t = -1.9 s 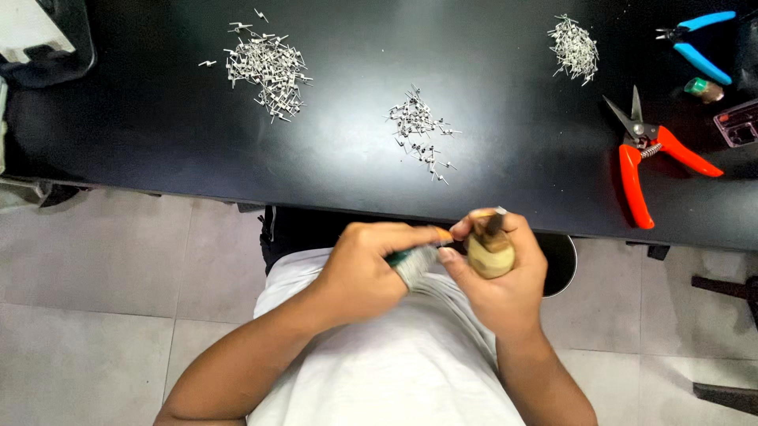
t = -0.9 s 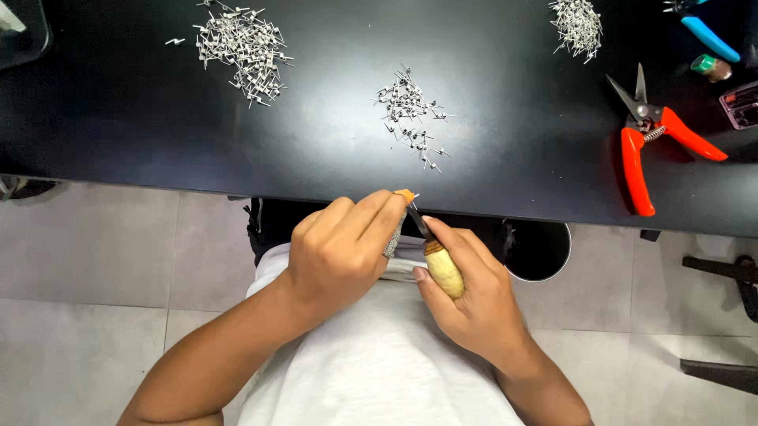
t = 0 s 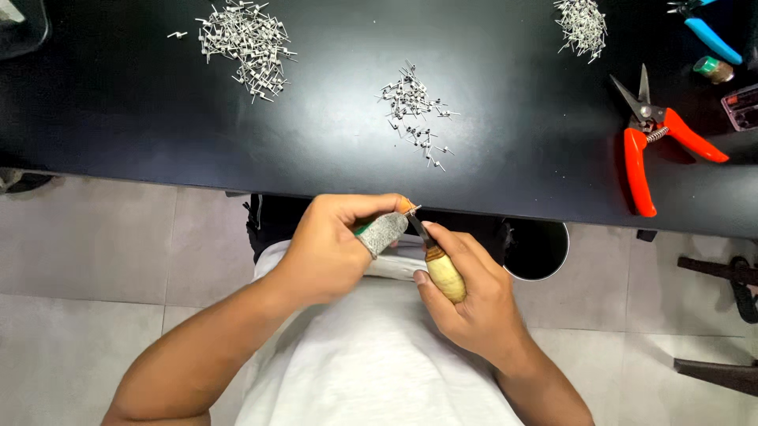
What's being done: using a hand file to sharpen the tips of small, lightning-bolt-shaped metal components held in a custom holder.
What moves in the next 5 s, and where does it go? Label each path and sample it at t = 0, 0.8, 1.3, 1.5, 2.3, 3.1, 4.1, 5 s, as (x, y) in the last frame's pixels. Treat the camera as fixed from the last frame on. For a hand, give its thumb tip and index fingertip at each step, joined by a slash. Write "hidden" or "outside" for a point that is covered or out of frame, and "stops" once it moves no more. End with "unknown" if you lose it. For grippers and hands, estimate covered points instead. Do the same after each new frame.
hand file with bulbous yellow handle: (439, 263) (444, 259) (448, 262) (443, 264) (486, 287) (470, 309) (551, 136) (551, 136)
green-handled component holder: (365, 227) (367, 227) hidden hidden hidden hidden (392, 242) (400, 251)
red-handled snips: (649, 125) (649, 125) (649, 125) (649, 125) (649, 125) (649, 125) (668, 148) (434, 240)
lightning-bolt metal component: (415, 209) (408, 201) (407, 206) (399, 216) hidden (399, 322) hidden hidden
left hand: (406, 223)/(420, 214) (383, 226)/(398, 199) (360, 244)/(404, 212) (401, 231)/(395, 212) (398, 290)/(393, 276) (388, 322)/(384, 322) (394, 199)/(401, 191) (405, 206)/(410, 201)
right hand: (422, 272)/(427, 225) (425, 275)/(427, 225) (427, 274)/(428, 225) (427, 276)/(422, 230) (474, 285)/(460, 251) (457, 304)/(436, 299) (659, 179)/(696, 118) (431, 267)/(442, 202)

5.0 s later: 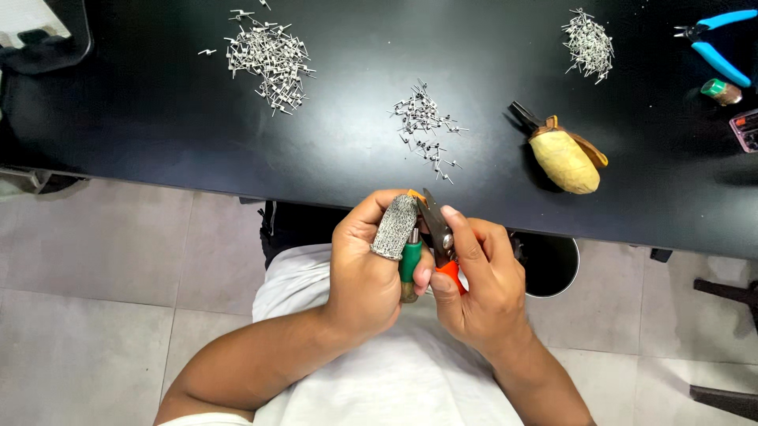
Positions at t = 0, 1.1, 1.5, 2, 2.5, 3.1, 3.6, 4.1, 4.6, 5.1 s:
hand file with bulbous yellow handle: (558, 154) (538, 144) (463, 159) (528, 232) (493, 246) (451, 274) (454, 272) (453, 276) (449, 276) (445, 278)
green-handled component holder: (410, 260) (287, 146) (350, 231) hidden hidden (381, 240) (378, 239) (376, 239) (374, 238) (376, 232)
red-handled snips: (443, 251) (644, 138) stops
lightning-bolt metal component: hidden hidden hidden hidden (453, 243) (425, 219) (430, 210) (426, 220) (423, 222) (420, 216)
left hand: (416, 216)/(421, 212) (320, 135)/(313, 95) (368, 228)/(387, 193) (437, 242)/(462, 239) (430, 239)/(450, 236) (411, 242)/(429, 213) (370, 242)/(422, 207) (383, 227)/(418, 216) (417, 231)/(423, 236) (407, 232)/(424, 216)
right hand: (439, 277)/(451, 214) (494, 159)/(518, 99) (467, 176)/(463, 153) (471, 239)/(501, 211) (448, 252)/(475, 220) (431, 283)/(437, 235) (436, 281)/(441, 231) (435, 285)/(440, 237) (433, 283)/(437, 236) (428, 288)/(432, 239)

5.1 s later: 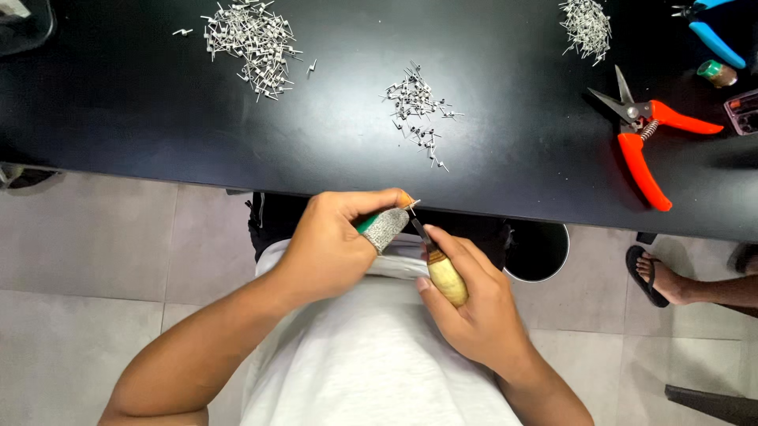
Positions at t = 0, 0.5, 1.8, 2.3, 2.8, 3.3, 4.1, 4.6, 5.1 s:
hand file with bulbous yellow handle: (441, 267) (439, 269) (448, 158) (585, 154) (497, 239) (444, 261) (444, 260) (445, 269) (441, 269)
green-handled component holder: (368, 222) (370, 225) (202, 105) (390, 239) (397, 255) (374, 226) (368, 229) stops
lightning-bolt metal component: (413, 205) (416, 212) (241, 80) hidden hidden hidden hidden hidden hidden
lightning-bolt metal component: hidden hidden hidden hidden (445, 239) (416, 201) (415, 206) stops
left hand: (401, 221)/(417, 205) (397, 226)/(415, 210) (214, 113)/(232, 60) (415, 232)/(433, 218) (432, 249)/(453, 234) (410, 225)/(418, 201) (400, 220)/(414, 208) stops
right hand: (423, 278)/(427, 228) (420, 280)/(423, 229) (448, 169)/(445, 147) (525, 169)/(562, 126) (445, 241)/(477, 210) (425, 271)/(430, 222) (426, 268)/(432, 220) (426, 275)/(434, 226) (424, 281)/(426, 232)

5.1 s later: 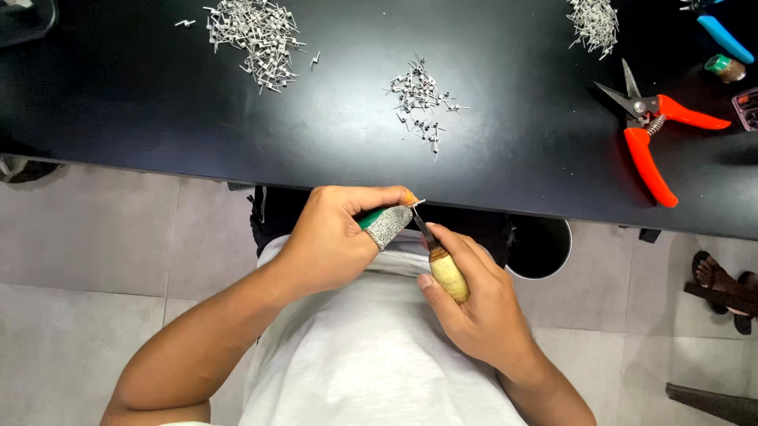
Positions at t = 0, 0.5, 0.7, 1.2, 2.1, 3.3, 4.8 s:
hand file with bulbous yellow handle: (443, 264) (459, 275) (529, 198) (452, 140) (512, 243) (516, 253) (450, 262)
green-handled component holder: (371, 218) (366, 216) (337, 185) (211, 108) (405, 248) (407, 253) (378, 227)
lightning-bolt metal component: (419, 202) (412, 202) (384, 172) hidden hidden hidden hidden
lightning-bolt metal component: hidden hidden hidden hidden (456, 237) (451, 246) (422, 206)
left hand: (399, 220)/(416, 200) (390, 218)/(409, 198) (365, 182)/(381, 171) (240, 94)/(251, 55) (436, 249)/(455, 230) (434, 255)/(450, 244) (413, 225)/(427, 199)
right hand: (426, 276)/(428, 227) (433, 286)/(435, 236) (471, 211)/(526, 136) (446, 157)/(441, 131) (453, 235)/(484, 221) (454, 242)/(488, 231) (429, 271)/(435, 222)

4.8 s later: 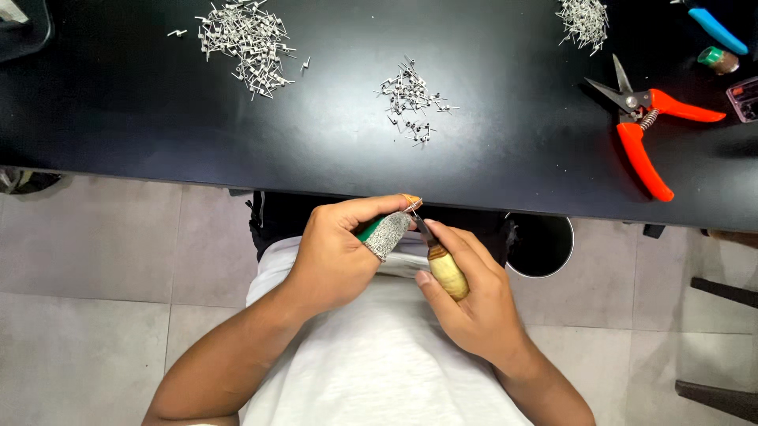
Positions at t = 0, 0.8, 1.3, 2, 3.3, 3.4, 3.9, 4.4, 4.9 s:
hand file with bulbous yellow handle: (443, 263) (444, 262) (441, 263) (440, 265) (529, 184) (508, 187) (451, 127) (445, 116) (493, 124)
green-handled component holder: (371, 230) hidden hidden (375, 226) (339, 211) (336, 210) (201, 108) (196, 143) (330, 219)
lightning-bolt metal component: (413, 207) (416, 207) (416, 207) (415, 206) (389, 198) (387, 198) (253, 92) hidden hidden
left hand: (405, 226)/(419, 201) (368, 210)/(408, 202) (405, 223)/(418, 216) (385, 223)/(409, 202) (352, 219)/(386, 198) (357, 215)/(385, 199) (219, 116)/(245, 75) (244, 130)/(246, 102) (345, 223)/(373, 194)
right hand: (423, 272)/(427, 223) (428, 272)/(434, 223) (423, 270)/(428, 225) (423, 276)/(426, 228) (500, 197)/(520, 135) (478, 200)/(500, 137) (441, 143)/(439, 116) (438, 128)/(434, 102) (469, 133)/(479, 112)

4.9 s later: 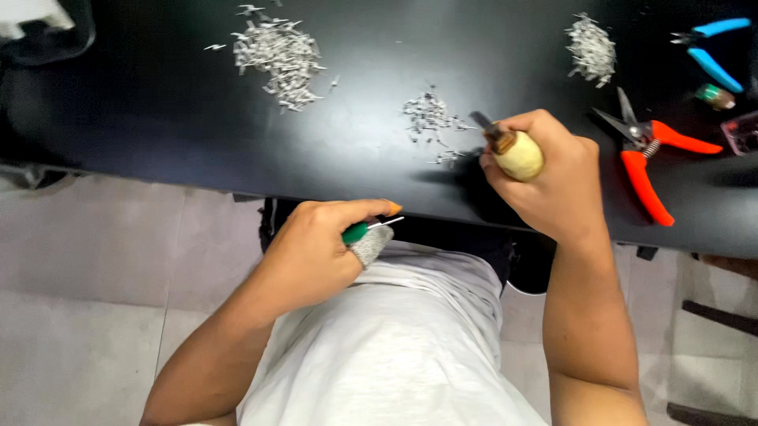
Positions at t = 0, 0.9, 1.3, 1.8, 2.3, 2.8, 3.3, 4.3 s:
hand file with bulbous yellow handle: (512, 149) (532, 219) (516, 256) (469, 268) (456, 270) stops
green-handled component holder: (355, 232) (412, 257) (417, 270) (388, 237) (390, 238) (385, 236) (378, 235) (384, 230)
lightning-bolt metal component: hidden (463, 244) (463, 262) (432, 216) (433, 221) (434, 208) (429, 218) (428, 217)
left hand: (369, 236)/(396, 210) (435, 258)/(454, 242) (441, 272)/(457, 259) (425, 236)/(434, 213) (424, 240)/(437, 216) (411, 214)/(430, 207) (414, 232)/(433, 213) (404, 232)/(427, 220)
right hand: (487, 156)/(499, 137) (481, 246)/(504, 204) (460, 264)/(487, 236) (448, 279)/(462, 226) (438, 278)/(445, 234) (438, 272)/(444, 228) (436, 275)/(442, 231) (435, 283)/(440, 236)

